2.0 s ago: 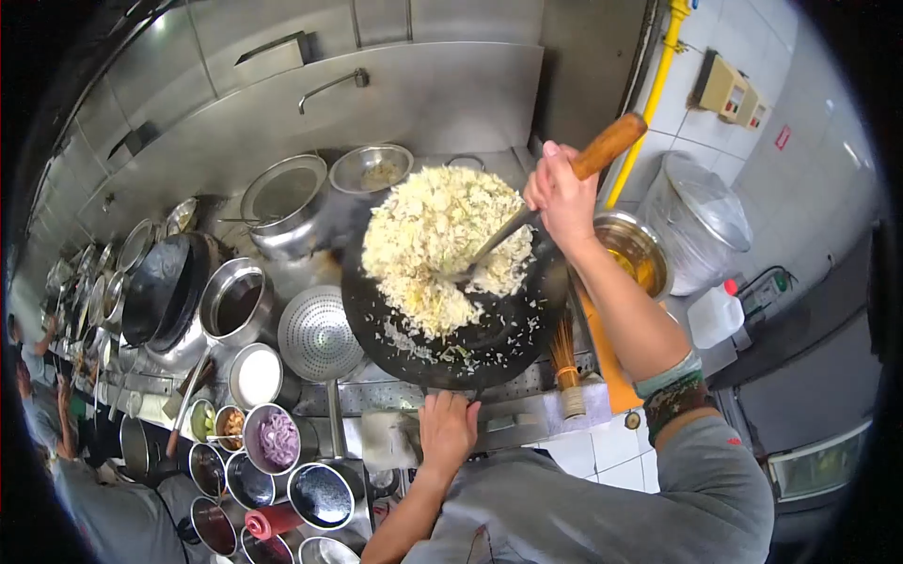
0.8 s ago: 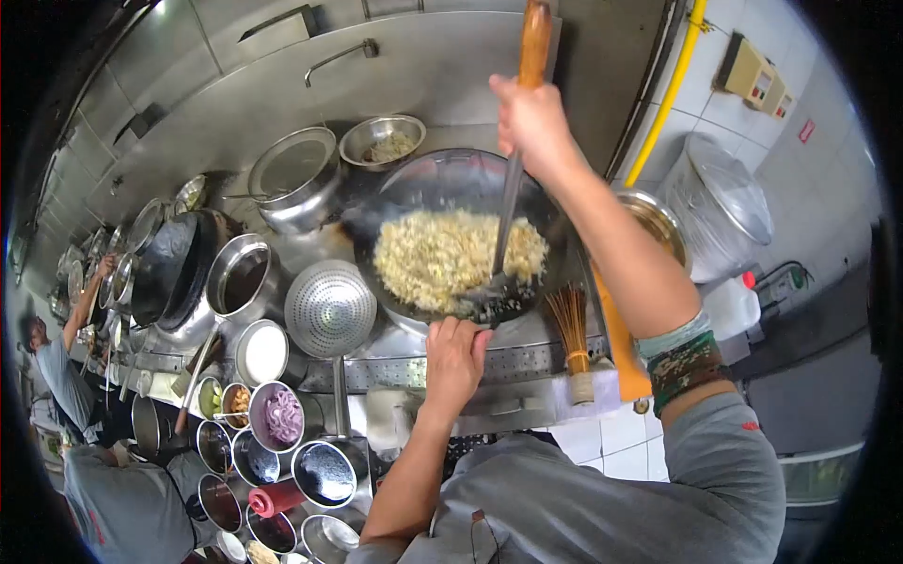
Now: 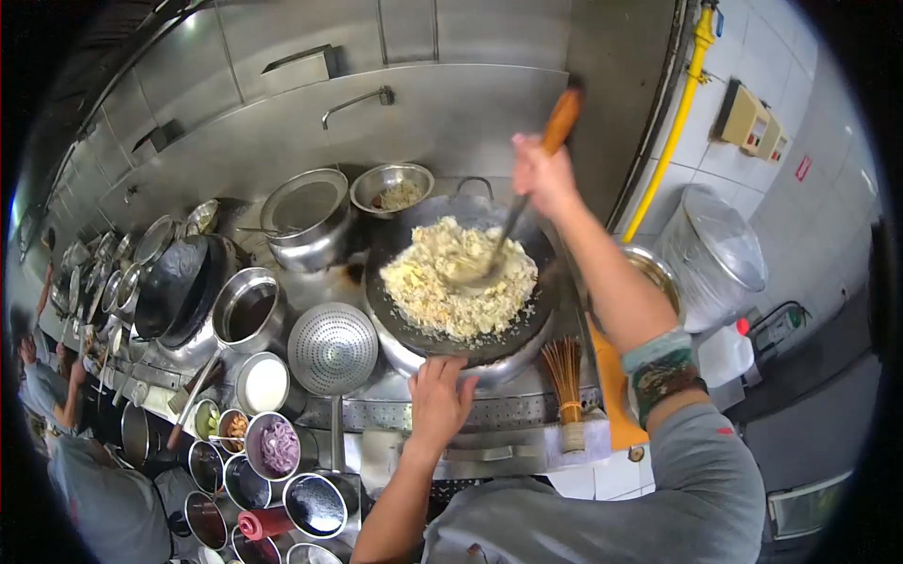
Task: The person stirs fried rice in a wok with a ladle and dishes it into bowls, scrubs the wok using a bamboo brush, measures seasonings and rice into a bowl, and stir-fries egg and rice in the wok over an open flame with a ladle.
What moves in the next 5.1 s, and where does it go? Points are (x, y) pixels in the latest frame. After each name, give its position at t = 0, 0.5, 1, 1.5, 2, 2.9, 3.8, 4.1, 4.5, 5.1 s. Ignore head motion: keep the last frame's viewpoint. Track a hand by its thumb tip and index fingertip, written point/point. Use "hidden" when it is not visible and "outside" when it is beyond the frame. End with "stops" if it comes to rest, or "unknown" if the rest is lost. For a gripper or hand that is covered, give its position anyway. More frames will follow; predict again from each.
large black wok: (461, 279) (462, 309) (459, 289) (460, 283) (460, 283) (468, 316) (462, 317) (458, 282) (460, 284) (457, 336)
steel ladle with wooden handle: (519, 204) (537, 250) (543, 241) (533, 202) (536, 337) (570, 356) (569, 342) (527, 343) (564, 328) (573, 337)
folded grey cloth: (392, 451) (392, 451) (392, 451) (395, 454) (430, 387) (453, 424) (450, 420) (449, 368) (449, 374) (457, 443)
left hand: (472, 381)/(464, 362) (488, 392)/(477, 390) (469, 382)/(461, 365) (416, 464)/(386, 451) (406, 368)/(428, 370) (460, 390)/(467, 385) (454, 412)/(463, 404) (453, 351)/(457, 349) (458, 361)/(464, 358) (457, 425)/(461, 412)
right hand: (518, 146)/(525, 162) (547, 146)/(558, 164) (554, 130)/(568, 161) (521, 126)/(539, 152) (579, 344)/(544, 339) (641, 386)/(625, 354) (615, 406)/(601, 385) (563, 356)/(550, 352) (605, 357)/(594, 347) (639, 394)/(623, 361)

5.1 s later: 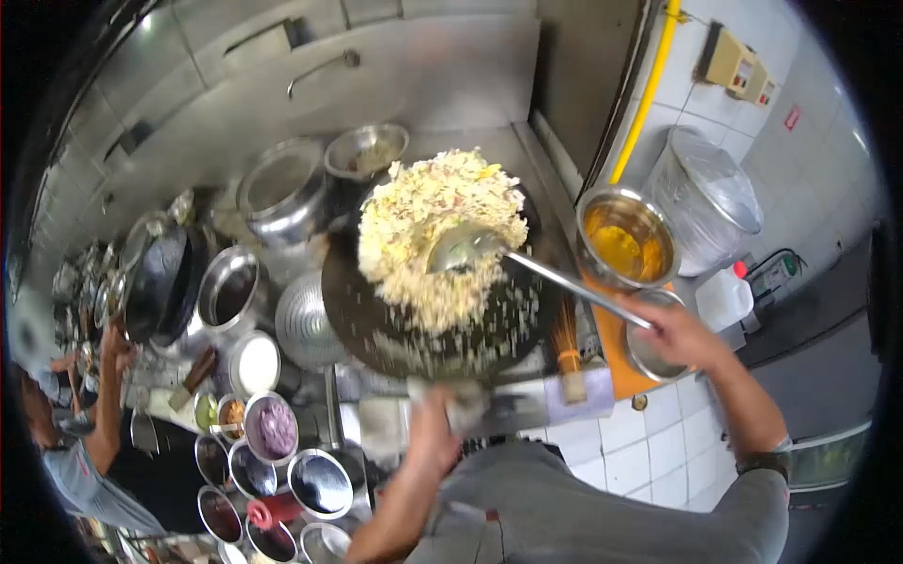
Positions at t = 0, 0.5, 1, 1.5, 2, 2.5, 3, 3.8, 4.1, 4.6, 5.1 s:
large black wok: (440, 288) (438, 259) (439, 235) (442, 261) (429, 254) (433, 241) (438, 266) (445, 289) (449, 294) (444, 293) (434, 287)
steel ladle with wooden handle: (564, 281) (570, 267) (535, 254) (554, 293) (532, 287) (540, 226) (563, 304) (554, 292) (562, 348) (569, 335) (579, 319)
folded grey cloth: (451, 403) (448, 373) (443, 329) (459, 350) (452, 339) (439, 332) (449, 365) (473, 403) (448, 404) (440, 404) (445, 392)
left hand: (451, 384)/(455, 370) (448, 363)/(456, 352) (444, 311)/(448, 305) (457, 337)/(468, 333) (457, 330)/(462, 323) (444, 316)/(449, 314) (453, 339)/(461, 332) (473, 396)/(478, 375) (455, 395)/(464, 377) (443, 394)/(453, 384) (438, 376)/(445, 372)
right hand: (640, 338)/(620, 303) (625, 340)/(609, 307) (561, 289)/(553, 275) (625, 326)/(602, 300) (620, 317)/(596, 289) (611, 286)/(581, 272) (634, 321)/(612, 292) (587, 323)/(588, 306) (593, 367)/(571, 370) (591, 362)/(574, 361) (616, 340)/(595, 345)

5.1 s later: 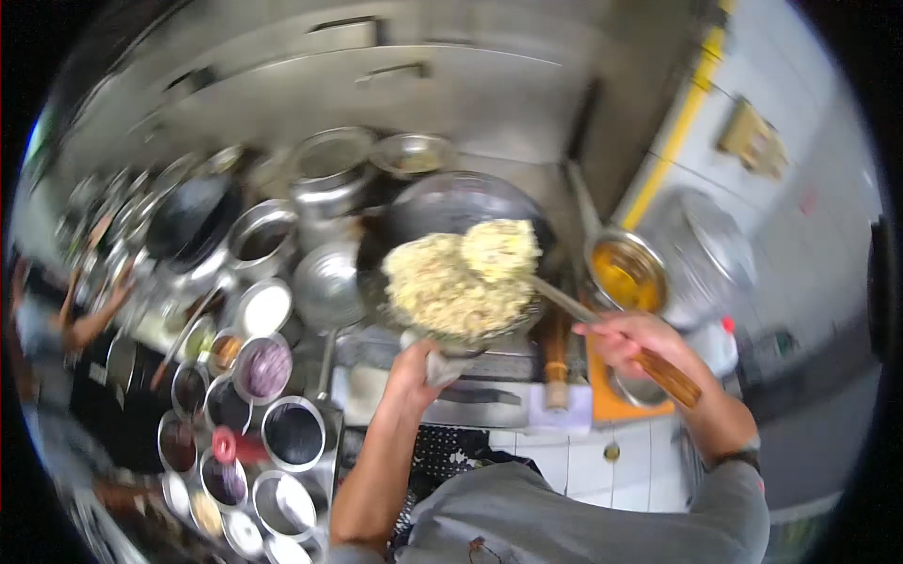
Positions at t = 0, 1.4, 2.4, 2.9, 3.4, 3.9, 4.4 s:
large black wok: (456, 262) hidden hidden outside outside hidden hidden
steel ladle with wooden handle: (573, 307) hidden hidden outside outside hidden hidden
folded grey cloth: (440, 362) outside outside outside outside outside outside
left hand: (438, 346)/(444, 345) outside outside outside outside outside outside

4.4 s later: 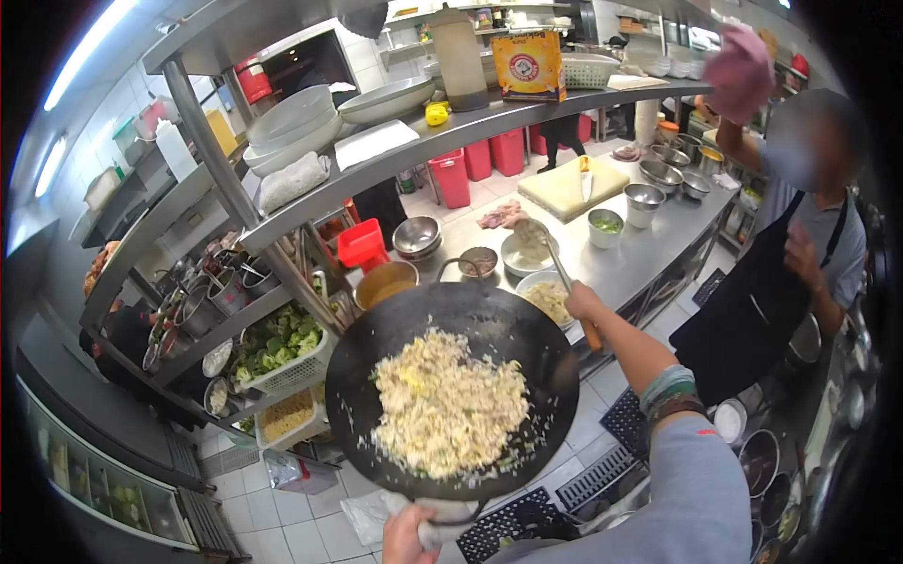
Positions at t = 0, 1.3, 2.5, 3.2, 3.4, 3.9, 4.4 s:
large black wok: (451, 392) (225, 533) (450, 492) (390, 534) (309, 516) (291, 523) (377, 561)
steel ladle with wooden handle: (560, 271) (307, 520) (553, 435) (516, 376) (427, 492) (433, 485) outside
folded grey cloth: (430, 519) outside outside outside outside outside outside
left hand: (422, 511)/(430, 494) outside (453, 561)/(462, 550) outside outside outside outside
right hand: (569, 296)/(571, 292) (348, 546)/(350, 533) (572, 441)/(568, 447) (561, 444)/(559, 424) (523, 536)/(511, 518) (486, 528)/(483, 514) outside

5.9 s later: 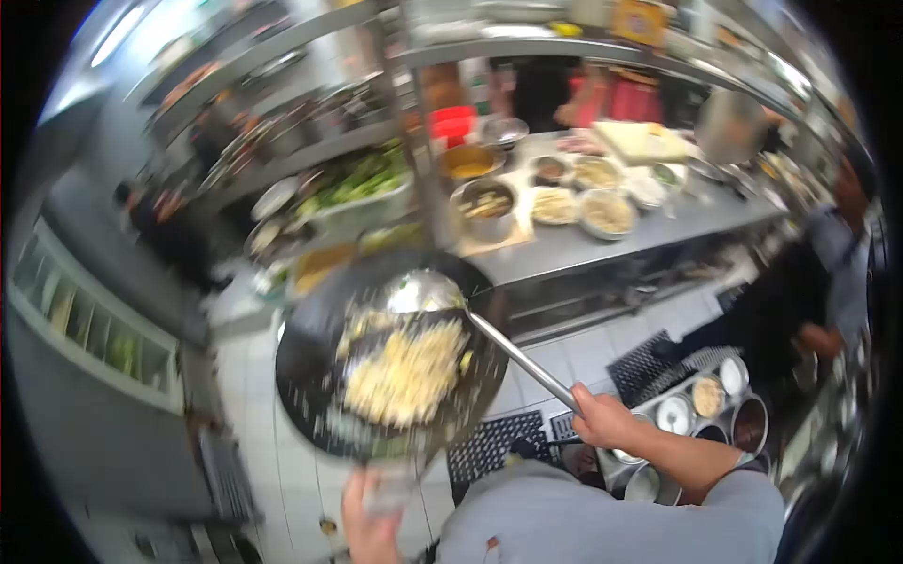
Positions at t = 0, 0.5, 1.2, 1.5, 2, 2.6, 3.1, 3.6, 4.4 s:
large black wok: (392, 355) (332, 364) (404, 389) (468, 347) (501, 319) (365, 284) (332, 336) (358, 350) (247, 387)
steel ladle with wooden handle: (525, 362) (492, 338) (485, 405) (575, 353) (626, 187) (605, 184) (414, 295) (440, 342) (360, 360)
folded grey cloth: (387, 489) (370, 456) (410, 485) (460, 447) (468, 449) (384, 403) (358, 445) (359, 461) (299, 497)
left hand: (369, 458)/(377, 443) (362, 452)/(369, 435) (401, 474)/(413, 464) (454, 439)/(463, 426) (456, 436)/(464, 427) (361, 414)/(370, 404) (346, 431)/(349, 416) (346, 451)/(353, 431) (288, 492)/(276, 470)
right hand: (579, 405)/(579, 388) (538, 405)/(536, 389) (517, 448)/(520, 445) (596, 371)/(596, 372) (622, 205)/(627, 210) (617, 241)/(621, 220) (483, 329)/(459, 295) (525, 375)/(497, 349) (439, 377)/(402, 359)

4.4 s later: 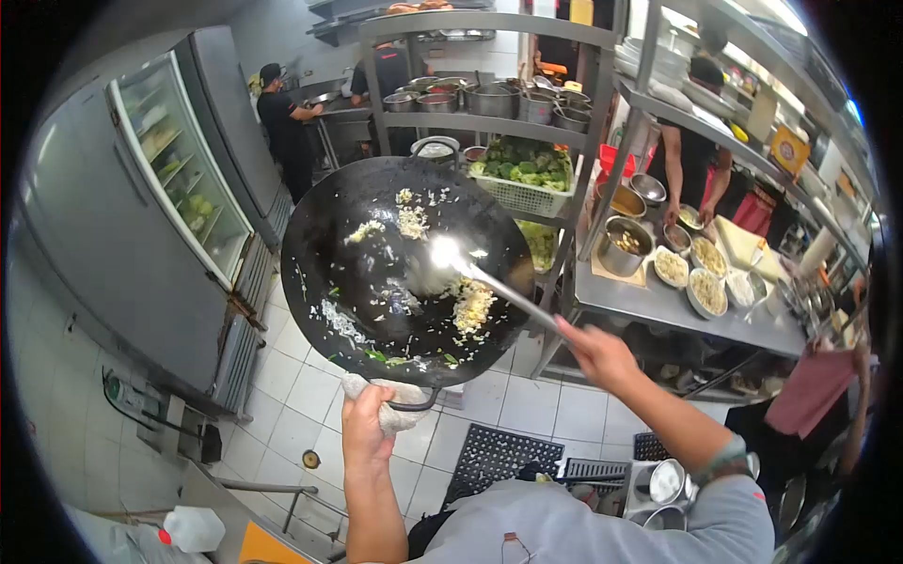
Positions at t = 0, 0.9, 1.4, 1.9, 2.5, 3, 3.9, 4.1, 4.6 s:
large black wok: (408, 272) (312, 161) (318, 321) (529, 338) (650, 305) outside hidden hidden hidden
steel ladle with wooden handle: (519, 302) (529, 272) (551, 399) (695, 291) (762, 348) outside outside outside outside
folded grey cloth: (394, 402) (316, 302) (298, 404) (405, 377) (545, 329) (637, 551) outside outside outside
left hand: (387, 392)/(382, 366) (308, 284)/(312, 272) (282, 387)/(293, 385) (457, 436)/(453, 409) (555, 336)/(565, 316) (646, 560)/outside outside outside outside
right hand: (577, 346)/(561, 316) (574, 326)/(562, 296) (574, 429)/(564, 421) (685, 318)/(694, 305) (743, 397)/(751, 383) unknown

